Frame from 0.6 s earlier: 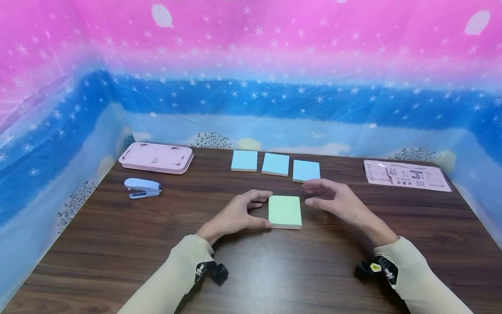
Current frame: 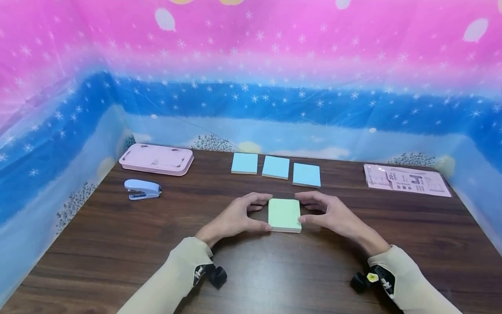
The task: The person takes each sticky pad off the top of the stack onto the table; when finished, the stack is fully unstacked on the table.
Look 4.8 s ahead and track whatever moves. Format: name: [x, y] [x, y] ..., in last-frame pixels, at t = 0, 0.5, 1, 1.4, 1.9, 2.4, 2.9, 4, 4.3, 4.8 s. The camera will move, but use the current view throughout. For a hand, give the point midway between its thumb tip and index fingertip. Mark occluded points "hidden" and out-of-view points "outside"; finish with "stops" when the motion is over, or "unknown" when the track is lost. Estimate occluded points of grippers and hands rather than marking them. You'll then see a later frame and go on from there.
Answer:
green sticky note pad: [284, 214] [284, 214] [284, 214] [284, 214] [284, 214] [284, 214] [285, 213] [290, 208] [294, 202] [313, 196]
right hand: [290, 204] [288, 207] [287, 212] [286, 212] [287, 212] [287, 212] [289, 210] [294, 205] [299, 201] [316, 194]

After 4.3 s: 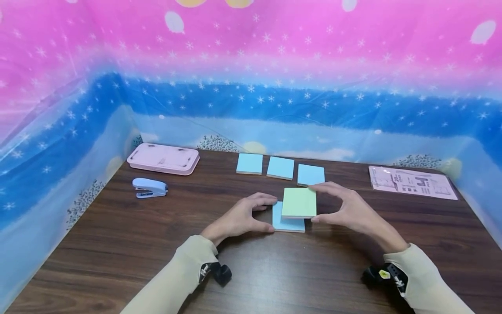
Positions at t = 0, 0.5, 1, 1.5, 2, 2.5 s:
green sticky note pad: [299, 202] [317, 196] [336, 193] [347, 194] stops
right hand: [303, 201] [320, 194] [338, 192] [348, 193] stops

